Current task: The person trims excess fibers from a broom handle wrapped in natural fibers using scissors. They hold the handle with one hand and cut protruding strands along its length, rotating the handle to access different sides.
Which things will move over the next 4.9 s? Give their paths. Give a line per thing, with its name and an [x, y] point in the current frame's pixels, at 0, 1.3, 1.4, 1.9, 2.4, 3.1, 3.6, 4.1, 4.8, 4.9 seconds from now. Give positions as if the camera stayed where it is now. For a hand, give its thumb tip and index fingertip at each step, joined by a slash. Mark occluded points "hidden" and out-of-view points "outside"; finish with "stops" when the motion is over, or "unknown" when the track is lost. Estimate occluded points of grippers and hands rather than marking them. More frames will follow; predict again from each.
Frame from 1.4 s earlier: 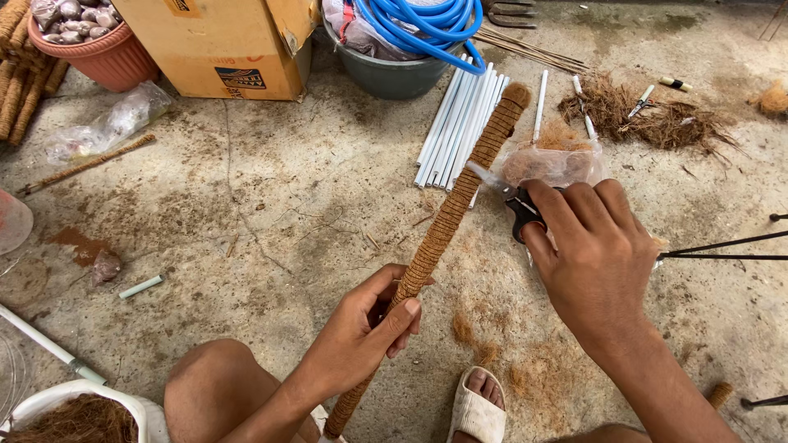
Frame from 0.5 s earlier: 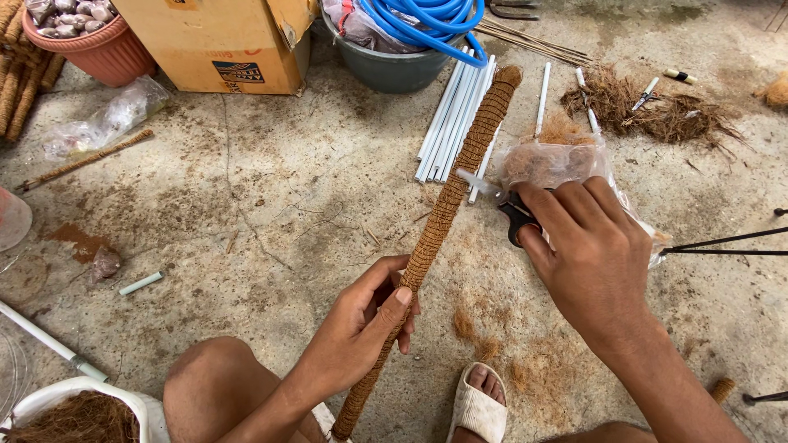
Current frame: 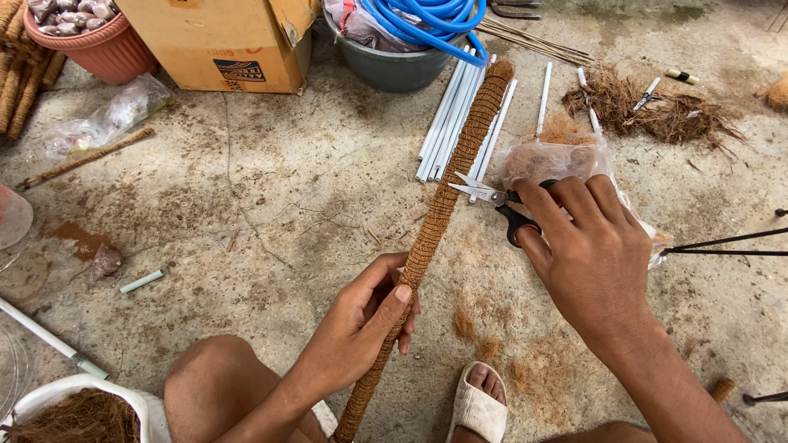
black-handled scissors: [504, 199] [506, 203] [514, 197] [511, 197] [519, 195] [520, 196] [529, 196] [535, 196] stops
right hand: [519, 228]/[529, 193] [518, 238]/[525, 206] [518, 235]/[534, 195] [517, 226]/[534, 198] [528, 230]/[545, 191] [539, 223]/[546, 187] [547, 229]/[558, 187] [558, 222]/[566, 187] [558, 209]/[562, 191] [557, 211]/[565, 189]

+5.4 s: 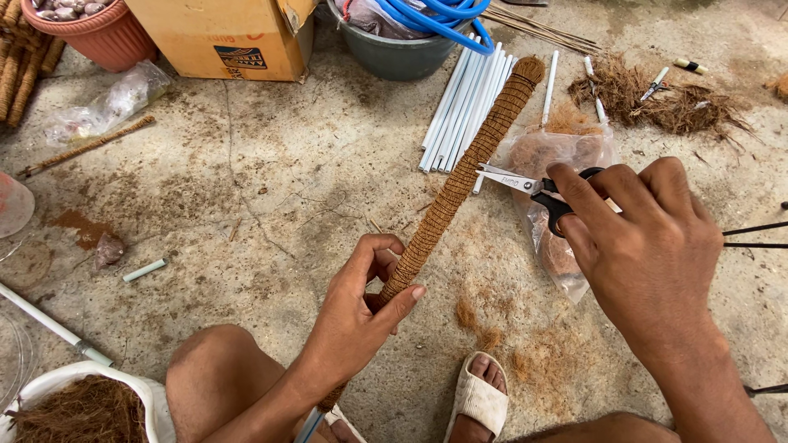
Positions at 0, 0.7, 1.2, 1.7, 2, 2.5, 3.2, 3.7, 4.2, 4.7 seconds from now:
brown fiber-wrapped pole: [424, 240] [425, 237] [417, 235] [420, 233] [417, 233] [419, 232] [410, 234] [406, 238] [393, 236] [385, 253]
black-handled scissors: [538, 187] [544, 179] [496, 203] [493, 203] [479, 216] [481, 217] [492, 210] [469, 227] [453, 256] [438, 275]
left hand: [420, 290]/[404, 250] [415, 284]/[406, 253] [409, 278]/[405, 249] [411, 280]/[407, 251] [412, 279]/[404, 249] [414, 281]/[402, 251] [397, 264]/[411, 249] [399, 268]/[409, 247] [379, 253]/[410, 247] [370, 244]/[403, 244]
right hand: [559, 212]/[566, 180] [558, 212]/[574, 172] [513, 229]/[516, 193] [507, 232]/[511, 191] [498, 251]/[501, 203] [497, 248]/[501, 204] [505, 251]/[515, 199] [487, 248]/[487, 214] [468, 276]/[461, 228] [462, 299]/[442, 253]

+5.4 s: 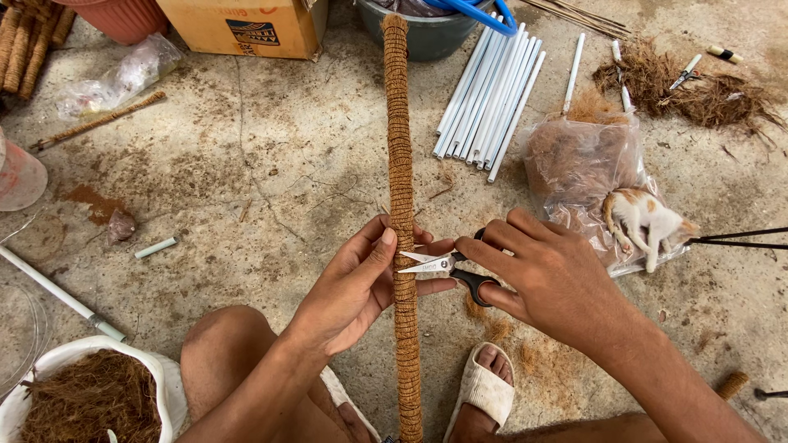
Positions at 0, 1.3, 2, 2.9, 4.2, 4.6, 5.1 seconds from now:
right hand: [477, 290]/[467, 249] [478, 280]/[470, 238] [480, 272]/[468, 240] [485, 273]/[473, 243] [476, 274]/[465, 243] [473, 280]/[465, 240] [477, 286]/[463, 247]

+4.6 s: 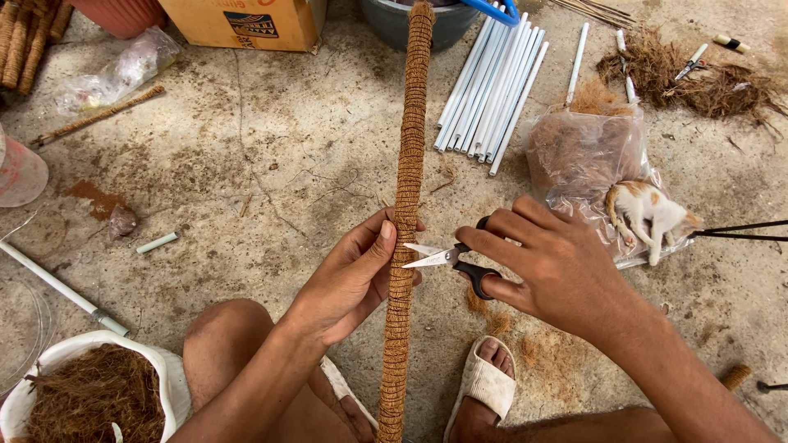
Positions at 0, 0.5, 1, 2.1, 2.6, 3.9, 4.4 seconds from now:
brown fiber-wrapped pole: [405, 230] [405, 234] [403, 237] [403, 241] [361, 194] [376, 155] [428, 160]
black-handled scissors: [457, 256] [455, 261] [461, 252] [458, 257] [460, 270] [464, 243] [468, 235]
left hand: [390, 227]/[416, 226] [392, 227]/[416, 223] [389, 228]/[413, 229] [390, 227]/[411, 233] [351, 202]/[375, 191] [396, 238]/[416, 228] [418, 257]/[416, 252]
right hand: [476, 275]/[468, 236] [479, 282]/[466, 242] [486, 272]/[473, 233] [486, 274]/[470, 240] [450, 302]/[443, 292] [479, 269]/[471, 229] [480, 260]/[478, 218]

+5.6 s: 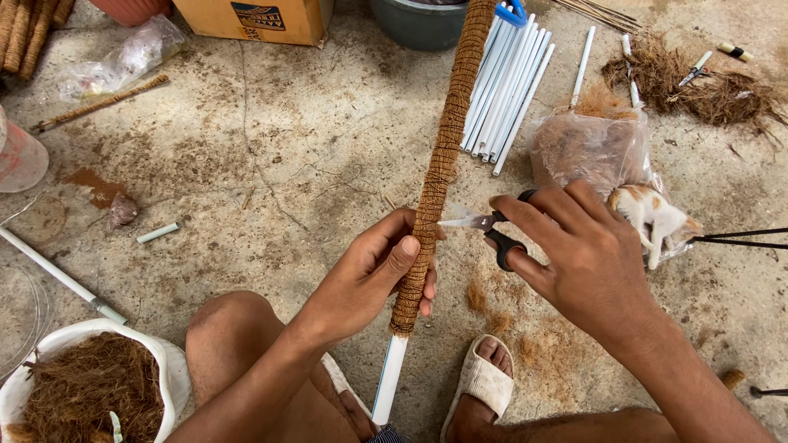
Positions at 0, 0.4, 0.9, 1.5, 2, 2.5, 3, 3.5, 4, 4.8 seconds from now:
brown fiber-wrapped pole: [445, 154] [452, 151] [461, 151] [464, 147] [466, 149] [458, 150] stops
black-handled scissors: [490, 223] [478, 238] [498, 214] [507, 206] [497, 213] [491, 221] [492, 219] [500, 215] [496, 219] [494, 220]
right hand: [501, 252]/[507, 210] [498, 265]/[491, 221] [516, 238]/[520, 204] [520, 238]/[527, 201] [508, 246]/[514, 201] [508, 243]/[508, 209] [512, 249]/[514, 210] [521, 237]/[520, 200] [518, 244]/[513, 207] [512, 243]/[510, 210]

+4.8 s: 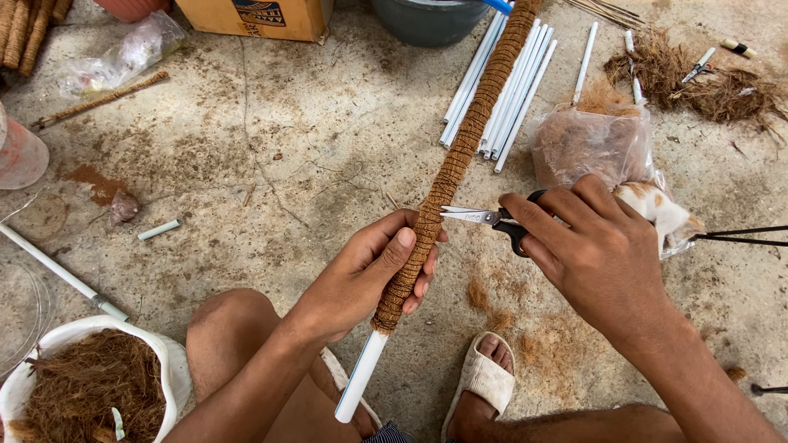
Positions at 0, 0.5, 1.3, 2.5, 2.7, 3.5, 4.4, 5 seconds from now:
brown fiber-wrapped pole: [462, 150] [457, 151] [481, 156] [474, 149] [471, 150] [455, 153] [417, 158] [460, 152]
black-handled scissors: [497, 218] [495, 216] [509, 200] [509, 199] [517, 195] [481, 230] [474, 240] [485, 222]
left hand: [410, 233]/[444, 240] [407, 231]/[442, 240] [410, 229]/[460, 245] [407, 224]/[452, 237] [410, 228]/[451, 237] [404, 225]/[433, 228] [421, 241]/[415, 216] [441, 263]/[416, 214]
right hand: [515, 241]/[514, 207] [517, 234]/[516, 204] [519, 233]/[529, 190] [529, 218]/[527, 188] [526, 229]/[538, 183] [500, 264]/[494, 214] [488, 269]/[481, 223] [505, 244]/[499, 210]

